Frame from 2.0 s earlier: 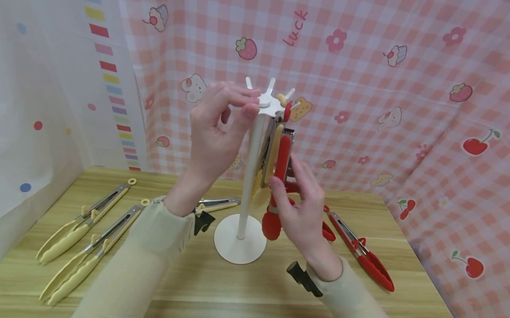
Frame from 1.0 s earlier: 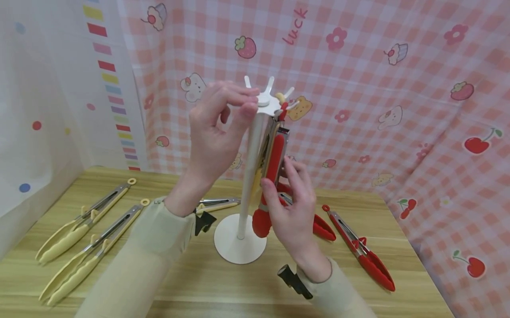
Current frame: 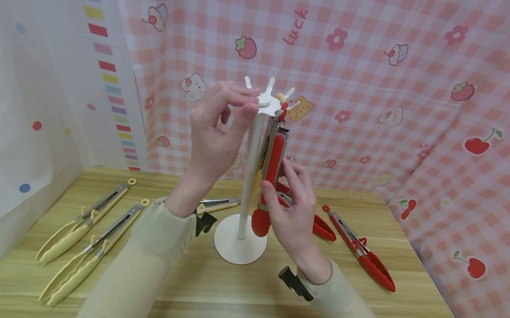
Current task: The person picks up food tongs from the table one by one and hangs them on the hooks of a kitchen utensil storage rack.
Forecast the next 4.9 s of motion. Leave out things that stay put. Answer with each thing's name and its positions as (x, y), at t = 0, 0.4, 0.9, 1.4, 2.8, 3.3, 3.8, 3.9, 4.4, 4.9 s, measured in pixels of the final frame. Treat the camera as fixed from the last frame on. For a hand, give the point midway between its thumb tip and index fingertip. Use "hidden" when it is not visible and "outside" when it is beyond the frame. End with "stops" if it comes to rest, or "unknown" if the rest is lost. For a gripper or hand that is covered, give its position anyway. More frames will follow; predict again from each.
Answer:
right hand: (266, 167) (266, 168) (267, 167) (266, 167) (268, 174) (279, 182) (294, 189) (298, 190) (313, 197) (320, 201)

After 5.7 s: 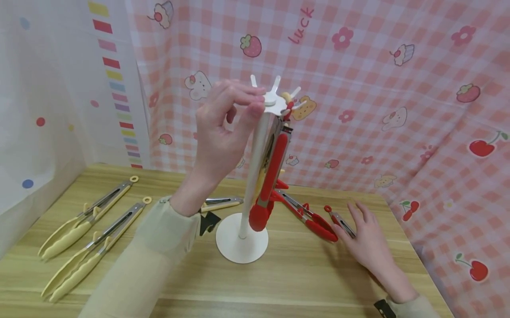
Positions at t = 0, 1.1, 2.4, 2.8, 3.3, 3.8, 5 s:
red silicone-tipped tongs: (348, 231) (348, 231) (357, 243) (358, 243) (358, 244) (362, 241) (363, 218)
right hand: (336, 212) (341, 227) (345, 235) (345, 236) (345, 236) (347, 229) (336, 207)

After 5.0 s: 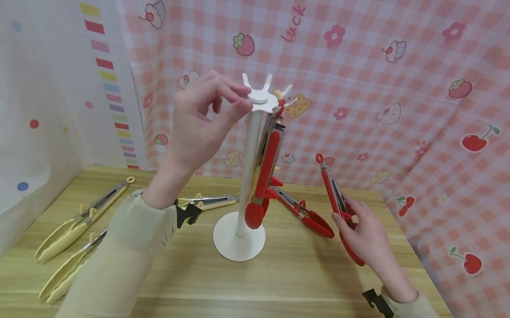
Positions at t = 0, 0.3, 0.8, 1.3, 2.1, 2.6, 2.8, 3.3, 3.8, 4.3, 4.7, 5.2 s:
red silicone-tipped tongs: (341, 211) (336, 204) (329, 196) (324, 188) (320, 184) (318, 183) (318, 182) (317, 182) (311, 179) (309, 177) (307, 175) (305, 172)
left hand: (248, 105) (247, 105) (252, 106) (260, 108) (268, 108) (268, 107) (262, 106) (251, 97) (257, 99) (255, 99) (257, 98) (260, 100)
right hand: (331, 204) (328, 198) (323, 190) (319, 188) (314, 186) (313, 186) (313, 186) (311, 187) (306, 186) (303, 185) (301, 183) (301, 179)

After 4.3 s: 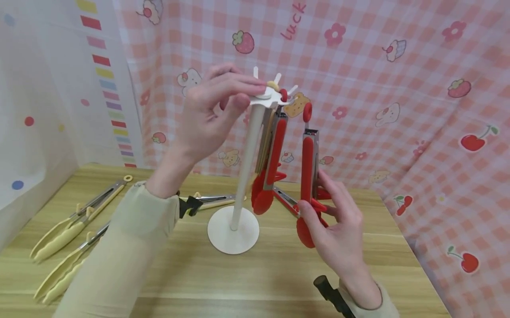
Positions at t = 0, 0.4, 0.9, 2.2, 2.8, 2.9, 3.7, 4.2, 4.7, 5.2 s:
red silicone-tipped tongs: (308, 177) (307, 175) (305, 172) (302, 169) (301, 169) (301, 169) (296, 172) (293, 174) (287, 175) (281, 173)
right hand: (303, 184) (301, 182) (300, 178) (297, 174) (296, 174) (296, 175) (292, 177) (289, 179) (281, 181) (276, 179)

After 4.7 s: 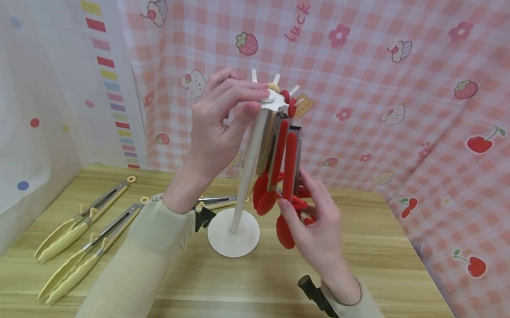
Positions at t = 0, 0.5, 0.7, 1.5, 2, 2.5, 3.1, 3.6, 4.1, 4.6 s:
red silicone-tipped tongs: (290, 177) (285, 175) (283, 174) (278, 173) stops
right hand: (284, 182) (279, 181) (279, 180) (273, 179) stops

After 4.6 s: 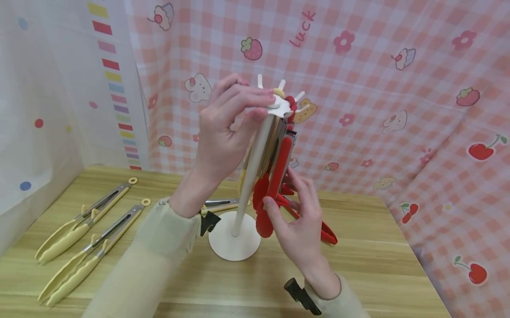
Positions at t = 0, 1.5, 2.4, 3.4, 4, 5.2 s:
left hand: (269, 108) (271, 108) (271, 110) (273, 109) (273, 109) (281, 111)
right hand: (273, 181) (292, 178) (309, 180) (303, 188) (301, 196) (297, 207)

